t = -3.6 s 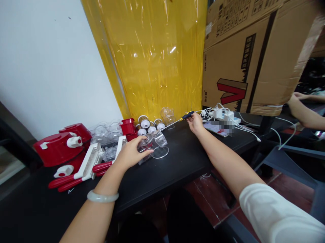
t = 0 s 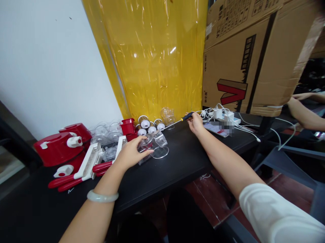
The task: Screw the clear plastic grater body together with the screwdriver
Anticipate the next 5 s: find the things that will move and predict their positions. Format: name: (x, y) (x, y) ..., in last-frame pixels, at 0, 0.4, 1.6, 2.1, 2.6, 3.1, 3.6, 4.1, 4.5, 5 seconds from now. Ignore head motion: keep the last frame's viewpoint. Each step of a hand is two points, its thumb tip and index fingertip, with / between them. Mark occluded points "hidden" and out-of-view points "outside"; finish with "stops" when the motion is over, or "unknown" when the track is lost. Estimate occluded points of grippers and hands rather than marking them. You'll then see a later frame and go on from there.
right hand: (190, 114)/(192, 113) (192, 112)/(195, 113) (191, 110)/(193, 114) (189, 112)/(192, 113) (189, 111)/(192, 113) (190, 111)/(193, 113) (192, 111)/(193, 112) (190, 110)/(192, 112) (191, 107)/(193, 113) (191, 110)/(194, 115)

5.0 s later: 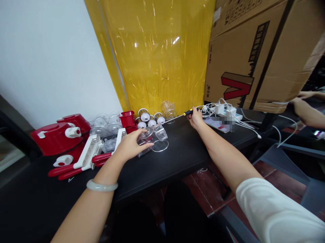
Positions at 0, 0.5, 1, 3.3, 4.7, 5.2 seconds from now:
black and yellow screwdriver: (182, 115) (183, 115) (189, 114) hidden (187, 115) (188, 114)
clear plastic grater body: (153, 138) (153, 137) (153, 137) (153, 129) (154, 129) (156, 135)
left hand: (153, 144)/(147, 132) (152, 143)/(147, 129) (152, 143)/(146, 132) (156, 128)/(155, 115) (153, 132)/(143, 120) (152, 137)/(142, 126)

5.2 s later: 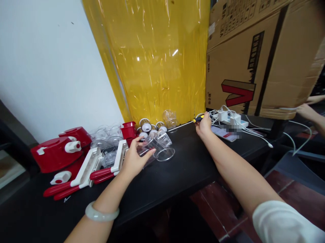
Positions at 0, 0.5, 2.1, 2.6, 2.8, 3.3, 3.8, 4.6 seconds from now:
black and yellow screwdriver: (190, 122) (190, 123) hidden (183, 124) stops
clear plastic grater body: (158, 146) (157, 147) (154, 151) stops
left hand: (153, 148)/(143, 137) (154, 152)/(143, 138) (153, 153)/(144, 140) (153, 153)/(144, 141) (153, 153)/(145, 140) (154, 154)/(145, 140) (155, 154)/(146, 140) (155, 153)/(141, 145)

